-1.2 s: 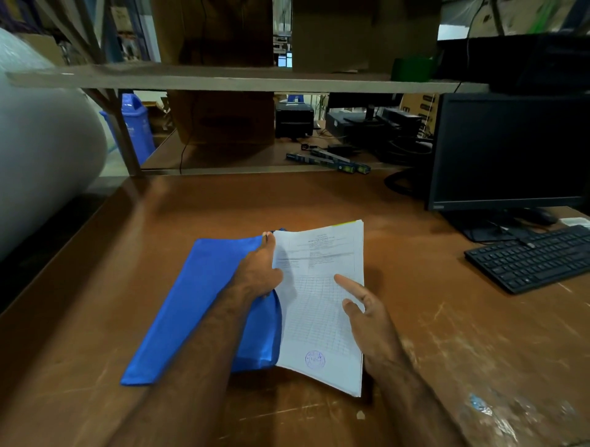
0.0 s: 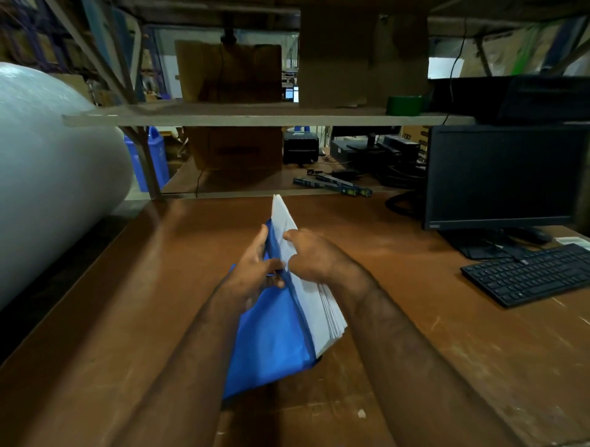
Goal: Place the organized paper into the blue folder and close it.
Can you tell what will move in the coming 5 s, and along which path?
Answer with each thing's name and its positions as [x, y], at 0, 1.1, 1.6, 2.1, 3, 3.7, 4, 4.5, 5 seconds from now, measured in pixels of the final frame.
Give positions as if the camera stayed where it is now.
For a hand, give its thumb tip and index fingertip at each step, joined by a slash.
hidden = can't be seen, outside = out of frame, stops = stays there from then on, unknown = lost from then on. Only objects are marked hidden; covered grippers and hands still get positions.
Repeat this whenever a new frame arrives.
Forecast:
blue zip folder: [267, 332] [289, 303] [291, 305] [258, 333] [270, 352] [275, 344] [274, 340] [275, 342] [275, 327]
stack of white printed papers: [310, 290] [274, 238] [295, 264] hidden hidden hidden hidden hidden hidden
left hand: [285, 265]/[270, 228] [261, 233]/[259, 204] [258, 229]/[256, 201] [278, 259]/[269, 226] [291, 305]/[283, 285] [303, 287]/[298, 268] [305, 284]/[301, 265] [299, 287]/[301, 267] [301, 282]/[301, 265]
right hand: [290, 258]/[285, 234] [264, 239]/[271, 210] [265, 232]/[265, 218] [292, 266]/[276, 261] [310, 282]/[306, 281] [308, 268]/[306, 267] [308, 263]/[306, 262] [313, 279]/[309, 277] [321, 297]/[316, 296]

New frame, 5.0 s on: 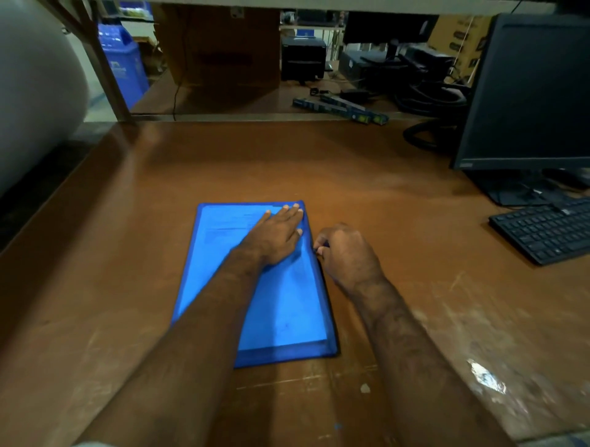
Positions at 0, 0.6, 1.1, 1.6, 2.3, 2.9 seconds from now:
blue zip folder: [267, 281] [237, 274] [237, 279] [247, 240] [253, 242] [269, 245]
left hand: [299, 230]/[300, 209] [302, 260]/[308, 237] [310, 262]/[311, 242] [306, 255]/[307, 234] [270, 237]/[265, 216] [268, 259]/[261, 236]
right hand: [323, 249]/[316, 248] [330, 279]/[323, 278] [339, 297]/[333, 296] [333, 275]/[324, 273] [291, 252]/[299, 237] [289, 253]/[303, 229]

